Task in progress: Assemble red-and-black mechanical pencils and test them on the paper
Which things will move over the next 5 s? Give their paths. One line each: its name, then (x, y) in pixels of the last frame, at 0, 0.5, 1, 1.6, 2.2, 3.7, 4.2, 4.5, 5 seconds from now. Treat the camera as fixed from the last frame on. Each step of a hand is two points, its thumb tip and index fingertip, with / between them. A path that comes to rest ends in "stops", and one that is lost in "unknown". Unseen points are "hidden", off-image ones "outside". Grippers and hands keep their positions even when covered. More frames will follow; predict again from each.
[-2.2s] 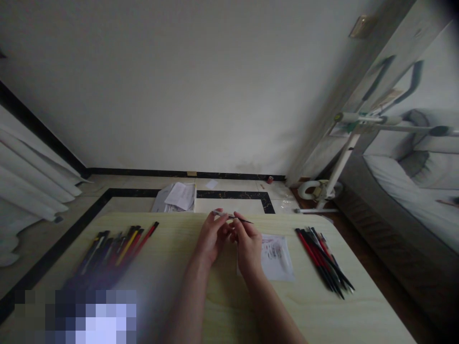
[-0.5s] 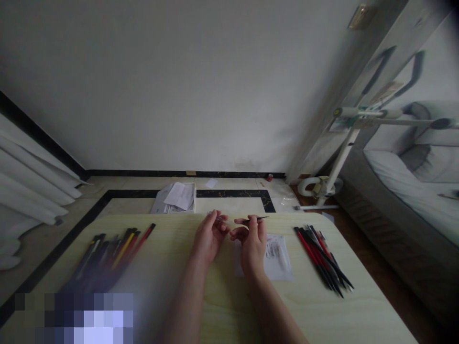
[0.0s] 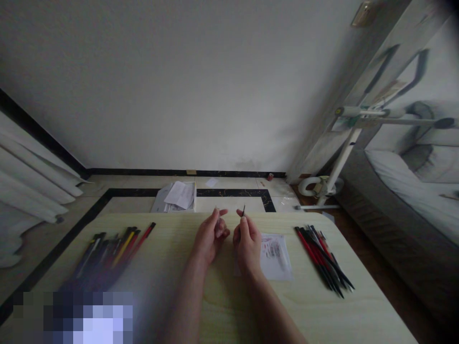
clear pen barrel: (218, 221) (219, 221) (224, 232) (219, 231) (219, 231) (224, 219) stops
left hand: (218, 212)/(227, 211) (218, 212)/(228, 222) (228, 218)/(232, 234) (226, 219)/(223, 234) (226, 221)/(221, 237) (220, 214)/(222, 209) stops
right hand: (245, 220)/(237, 213) (243, 219)/(235, 214) (240, 221)/(236, 213) (238, 221)/(233, 216) (236, 221)/(232, 224) (238, 220)/(235, 222) (238, 220)/(235, 222) (239, 219)/(237, 222) (238, 221)/(236, 226)

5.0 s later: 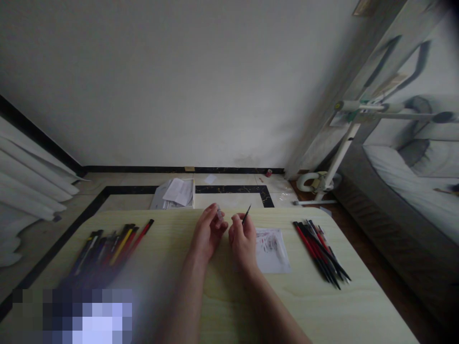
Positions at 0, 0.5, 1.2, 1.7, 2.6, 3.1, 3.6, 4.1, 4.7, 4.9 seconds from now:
thin black pen refill: (245, 219) (243, 218) (242, 218) (241, 217) (245, 225) (251, 222) (250, 224) (252, 224) (256, 223) (257, 223)
right hand: (237, 217)/(234, 221) (235, 219)/(232, 221) (233, 219)/(230, 223) (233, 219)/(229, 223) (229, 223)/(233, 218) (237, 216)/(238, 215) (234, 218)/(236, 216) (236, 217)/(238, 215) (242, 216)/(241, 211) (243, 216)/(242, 211)

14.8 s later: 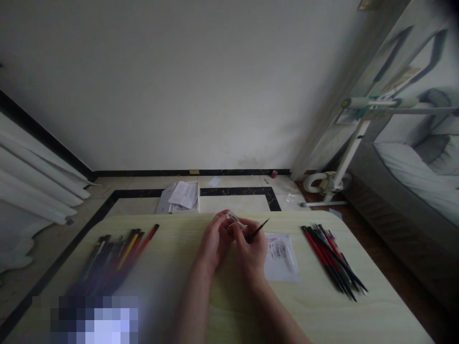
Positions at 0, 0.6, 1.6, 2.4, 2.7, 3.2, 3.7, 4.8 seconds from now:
left hand: (228, 216)/(229, 211) (231, 218)/(228, 211) (227, 216)/(228, 210) (227, 216)/(229, 210) (227, 216)/(230, 212) (228, 216)/(233, 215) (233, 219)/(237, 218) (228, 217)/(230, 213)
right hand: (237, 226)/(239, 222) (237, 226)/(239, 222) (238, 226)/(239, 221) (238, 226)/(240, 220) (237, 227)/(238, 221) (246, 222)/(245, 215) (250, 223)/(247, 214) (251, 223)/(247, 214)

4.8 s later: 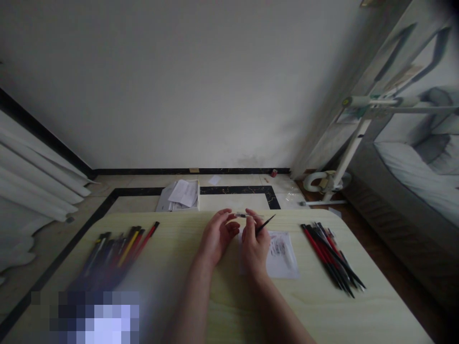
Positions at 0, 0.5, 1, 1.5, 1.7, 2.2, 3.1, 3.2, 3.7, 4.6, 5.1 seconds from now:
thin black pen refill: (262, 226) (262, 227) (262, 227) (262, 226) (263, 226) (262, 227) (261, 226) (259, 227) (249, 230) (271, 255) (257, 264)
clear pen barrel: (240, 215) (241, 215) (241, 217) (242, 220) (242, 220) (241, 221) (241, 220) (241, 219) (214, 204) (210, 206) (211, 207)
left hand: (228, 215)/(230, 211) (227, 215)/(228, 210) (229, 216)/(232, 210) (236, 221)/(238, 220) (235, 220)/(235, 220) (233, 219)/(233, 216) (233, 217)/(236, 218) (236, 219)/(237, 220) (214, 212)/(214, 212) (208, 212)/(208, 213) (209, 212)/(209, 212)
right hand: (250, 220)/(247, 212) (251, 220)/(248, 212) (252, 220)/(246, 213) (254, 218)/(245, 215) (255, 218)/(246, 216) (253, 218)/(245, 216) (251, 219)/(243, 216) (249, 219)/(241, 215) (244, 223)/(238, 221) (287, 249)/(284, 240) (283, 254)/(285, 247)

